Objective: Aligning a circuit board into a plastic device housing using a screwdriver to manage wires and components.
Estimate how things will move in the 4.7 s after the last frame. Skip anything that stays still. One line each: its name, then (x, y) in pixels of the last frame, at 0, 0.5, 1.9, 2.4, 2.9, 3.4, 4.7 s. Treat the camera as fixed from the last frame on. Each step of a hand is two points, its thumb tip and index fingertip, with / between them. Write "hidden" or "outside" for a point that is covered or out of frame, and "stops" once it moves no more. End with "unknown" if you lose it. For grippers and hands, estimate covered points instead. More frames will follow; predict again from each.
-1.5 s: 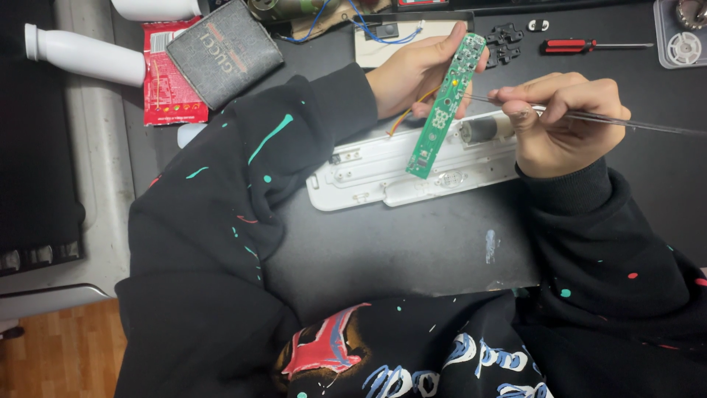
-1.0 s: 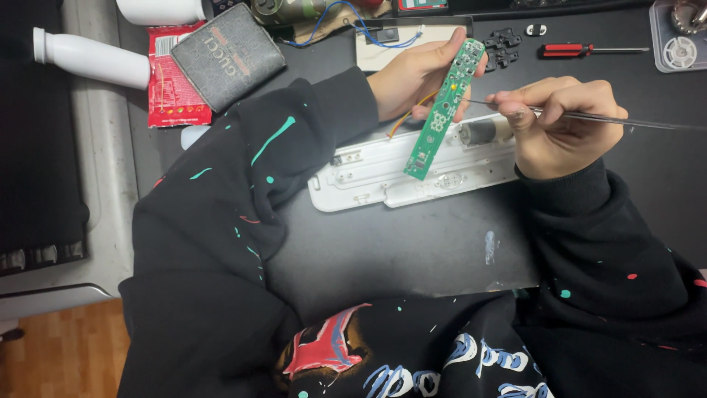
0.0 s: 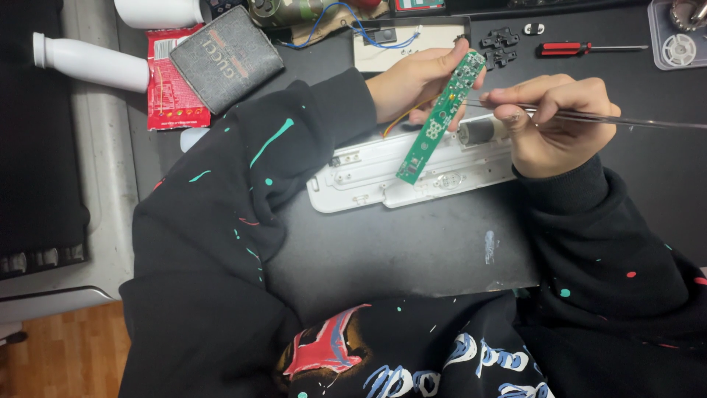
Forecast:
green circuit board: (442, 116) (444, 116) (435, 116) (433, 118) (421, 113) (419, 114) (415, 113)
long metal tweezers: (585, 116) (583, 114) (581, 117) (570, 137) (612, 222) (531, 345) (600, 97)
left hand: (466, 37)/(478, 89) (465, 38)/(477, 88) (466, 39)/(474, 95) (470, 44)/(473, 98) (468, 41)/(458, 102) (467, 45)/(456, 103) (474, 59)/(457, 115)
right hand: (503, 104)/(536, 118) (502, 99)/(538, 113) (499, 102)/(534, 117) (497, 115)/(524, 133) (523, 173)/(534, 182) (561, 321)/(502, 357) (512, 93)/(554, 48)

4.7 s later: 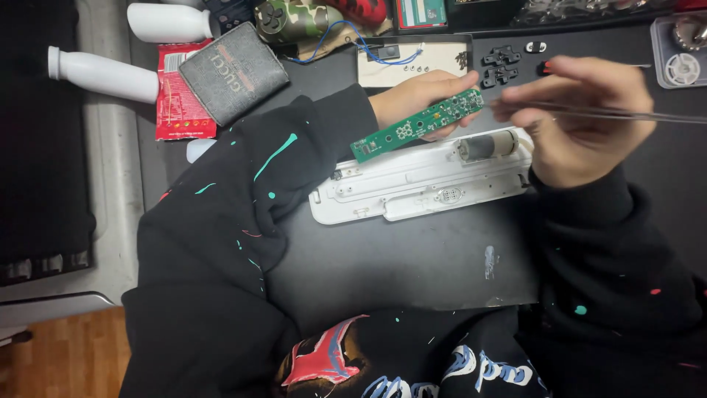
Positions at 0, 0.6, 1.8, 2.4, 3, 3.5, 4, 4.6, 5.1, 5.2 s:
long metal tweezers: (605, 113) (565, 121) (565, 122) (564, 116) (539, 96) (545, 86) (547, 85) stops
left hand: (478, 72)/(461, 127) (484, 84)/(463, 128) (485, 88)/(467, 136) (485, 87)/(472, 133) (486, 90)/(465, 140) (484, 86)/(467, 141) (485, 87)/(478, 140) stops
right hand: (516, 107)/(558, 63) (469, 126)/(493, 93) (471, 121)/(486, 118) (471, 116)/(484, 114) (484, 101)/(494, 103) (488, 97)/(498, 94) (488, 97)/(502, 97) (491, 96)/(505, 97) (492, 92)/(508, 87) (491, 94)/(508, 92)

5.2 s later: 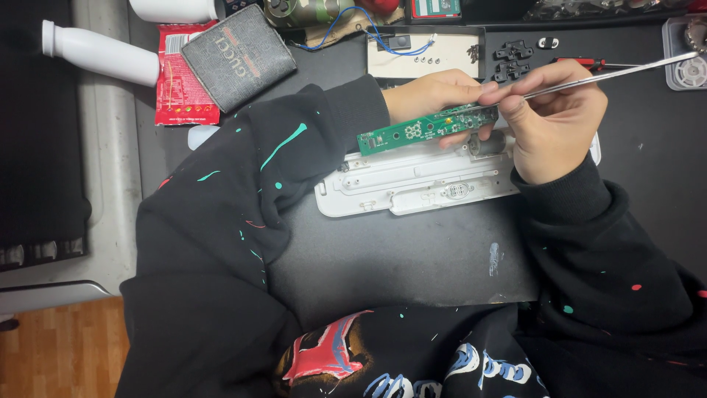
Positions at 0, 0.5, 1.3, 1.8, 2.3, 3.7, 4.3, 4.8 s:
green circuit board: (428, 127) (427, 128) (426, 128) (426, 129) (425, 130) (426, 129) (443, 117) (441, 115)
long metal tweezers: (566, 85) (567, 89) (557, 96) (556, 96) (557, 96) (560, 97) (563, 130) (569, 149)
left hand: (498, 87)/(484, 141) (499, 86)/(481, 141) (501, 87)/(481, 140) (501, 89)/(482, 138) (499, 87)/(482, 139) (499, 88)/(481, 143) (480, 35)/(491, 97) (479, 30)/(481, 95)
right hand: (505, 93)/(520, 91) (506, 97)/(523, 93) (500, 102)/(518, 100) (496, 103)/(511, 102) (496, 102)/(513, 101) (504, 100)/(514, 100) (531, 90)/(550, 95) (521, 100)/(544, 105)

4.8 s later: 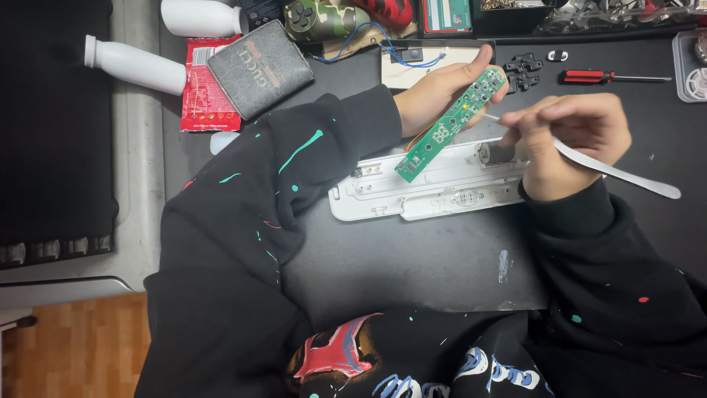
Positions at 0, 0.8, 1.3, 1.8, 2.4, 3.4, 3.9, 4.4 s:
green circuit board: (452, 123) (448, 110) (449, 109) (449, 110) (449, 111) (439, 109) (454, 105) (456, 103)
long metal tweezers: (577, 156) (512, 177) (520, 168) (518, 167) (527, 170) (569, 142) (564, 147) (591, 131)
left hand: (489, 43)/(491, 104) (478, 32)/(489, 94) (478, 32)/(489, 93) (479, 33)/(489, 93) (479, 33)/(490, 93) (494, 60)/(479, 85) (496, 80)/(471, 67) (497, 81)/(469, 64)
right hand: (530, 109)/(552, 114) (458, 150)/(482, 158) (470, 143)/(477, 136) (471, 140)/(476, 143) (470, 141)/(476, 144) (519, 97)/(541, 126) (509, 100)/(523, 128) (529, 84)/(561, 100)

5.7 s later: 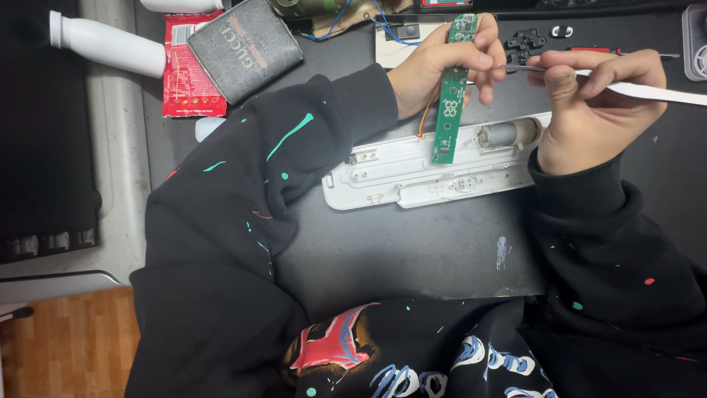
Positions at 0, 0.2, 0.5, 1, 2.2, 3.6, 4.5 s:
long metal tweezers: (613, 87) (614, 88) (615, 76) (620, 72) (627, 68) (617, 69) (577, 89)
left hand: (489, 68)/(475, 52) (487, 69)/(473, 49) (490, 75)/(468, 46) (502, 70)/(470, 46) (508, 71)/(474, 51) (505, 80)/(474, 56) (489, 18)/(472, 52)
right hand: (558, 65)/(590, 83) (554, 64)/(588, 84) (556, 43)/(596, 71) (564, 39)/(604, 67) (582, 40)/(613, 66) (580, 44)/(612, 65) (490, 106)/(537, 97)

